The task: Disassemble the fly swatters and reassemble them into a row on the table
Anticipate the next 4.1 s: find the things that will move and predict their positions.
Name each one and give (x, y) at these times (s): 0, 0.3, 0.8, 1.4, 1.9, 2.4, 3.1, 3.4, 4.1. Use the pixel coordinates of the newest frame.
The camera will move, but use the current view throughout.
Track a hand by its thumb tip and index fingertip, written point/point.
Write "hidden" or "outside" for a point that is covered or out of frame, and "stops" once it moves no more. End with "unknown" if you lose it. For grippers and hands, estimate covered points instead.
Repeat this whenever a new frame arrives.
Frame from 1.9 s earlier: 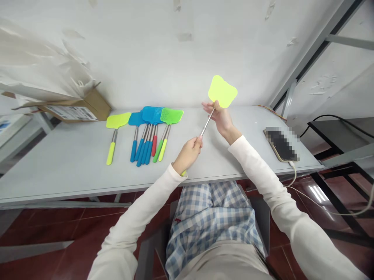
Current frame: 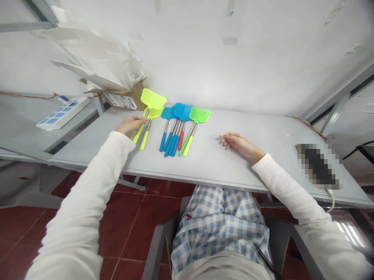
yellow telescopic fly swatter: (145, 115) (149, 122) (152, 124) stops
yellow telescopic fly swatter: (193, 131) (193, 131) (193, 131) (194, 131) (214, 138) (243, 129) (233, 125) (231, 130) (236, 129)
left hand: (148, 123)/(150, 123) (150, 125)/(148, 127) (187, 130)/(186, 132) (194, 136)/(191, 133) (213, 142)/(210, 141) (234, 137)/(234, 141) (209, 146)/(207, 149) (207, 150)/(204, 154) (207, 153)/(204, 157)
right hand: (225, 137)/(220, 137) (224, 138)/(219, 139) (229, 134)/(226, 133) (231, 134)/(228, 133) (227, 133)/(221, 135) (252, 114)/(247, 123) (275, 112)/(271, 118) (255, 116)/(246, 121) (260, 107)/(247, 112)

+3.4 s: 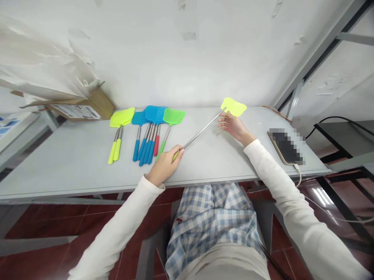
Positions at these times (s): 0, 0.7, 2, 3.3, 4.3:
yellow telescopic fly swatter: (206, 127) (210, 125) (214, 124) (221, 110) (227, 119)
left hand: (183, 152)/(183, 155) (184, 154)/(182, 158) (188, 153)/(185, 160) (202, 136)/(200, 142) (184, 156)/(182, 162)
right hand: (227, 110)/(219, 115) (229, 101)/(218, 107) (229, 102)/(218, 113) (244, 80)/(234, 95) (267, 82)/(267, 86)

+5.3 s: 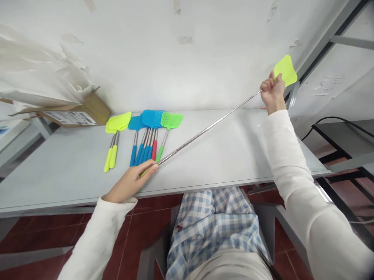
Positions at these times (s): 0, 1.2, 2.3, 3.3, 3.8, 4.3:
yellow telescopic fly swatter: (219, 121) (225, 116) (212, 125) (218, 122) (213, 130) (217, 130)
left hand: (158, 168)/(158, 170) (189, 155)/(185, 161) (201, 143)/(199, 150) (169, 169)/(166, 175) (155, 181)/(153, 187) (166, 170)/(160, 178)
right hand: (283, 73)/(278, 75) (251, 81)/(239, 100) (211, 113)/(204, 122) (259, 82)/(263, 82) (275, 78)/(270, 80) (272, 83)/(267, 91)

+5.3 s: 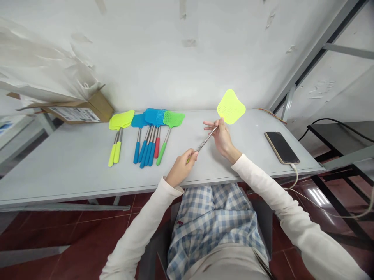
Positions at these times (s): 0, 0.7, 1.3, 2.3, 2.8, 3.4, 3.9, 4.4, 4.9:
yellow telescopic fly swatter: (215, 129) (132, 130) hidden (120, 139) stops
green telescopic fly swatter: (167, 135) (167, 135) (167, 135) (202, 144) (226, 125) (234, 123) (211, 125) (230, 125) (227, 128)
left hand: (197, 153)/(194, 162) (124, 157)/(115, 161) unknown
right hand: (226, 112)/(217, 127) (216, 139)/(212, 147) (216, 140)/(211, 149) (210, 140)/(207, 148) (236, 105)/(226, 120) (258, 85)/(255, 101) (232, 102)/(223, 110) (229, 126)/(224, 114) (259, 101)/(251, 113)

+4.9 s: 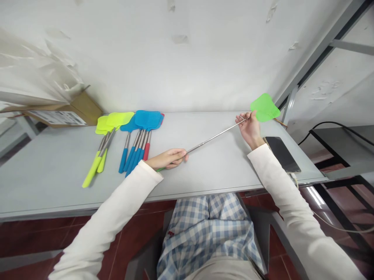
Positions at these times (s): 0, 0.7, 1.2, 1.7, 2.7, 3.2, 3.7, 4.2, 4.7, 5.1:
green telescopic fly swatter: (222, 134) (215, 133) (211, 133) (207, 135) (208, 133) (208, 132) (208, 141) (203, 147) (96, 130) (103, 137)
left hand: (189, 151)/(186, 161) (195, 151)/(191, 160) (204, 143)/(201, 153) (204, 142)/(202, 152) (157, 173)/(144, 181) (153, 170)/(141, 180) (198, 153)/(189, 166) (193, 156)/(189, 168) (102, 145)/(105, 150) (109, 141)/(103, 144)
right hand: (258, 104)/(249, 117) (235, 107)/(227, 115) (217, 117)/(212, 121) (210, 122)/(207, 130) (257, 100)/(262, 93) (263, 92)/(258, 93) (218, 117)/(213, 129) (207, 140)/(197, 145) (226, 154)/(217, 163) (226, 154)/(217, 163)

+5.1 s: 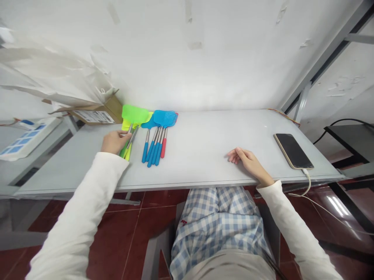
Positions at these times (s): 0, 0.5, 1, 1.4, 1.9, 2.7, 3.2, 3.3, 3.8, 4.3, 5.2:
blue telescopic fly swatter: (161, 135) (161, 135) (162, 135) (198, 107) (234, 127) (238, 115) (237, 112) (235, 115) (233, 119) (236, 117) (225, 127)
left hand: (133, 136)/(128, 139) (164, 142)/(159, 139) (165, 140)/(161, 144) (191, 128)/(186, 127) (218, 142)/(218, 143) (212, 150)/(206, 159) (194, 153)/(186, 160) (193, 155)/(185, 163) (190, 156)/(189, 164) (192, 151)/(189, 160) (215, 139)/(212, 148)
right hand: (236, 148)/(227, 157) (235, 149)/(227, 158) (235, 149)/(227, 158) (219, 149)/(212, 152) (236, 113)/(228, 124) (261, 79)/(254, 96) (273, 67)/(265, 81) (272, 71)/(265, 85) (270, 76)/(263, 92) (279, 74)/(266, 89) (232, 116)/(222, 128)

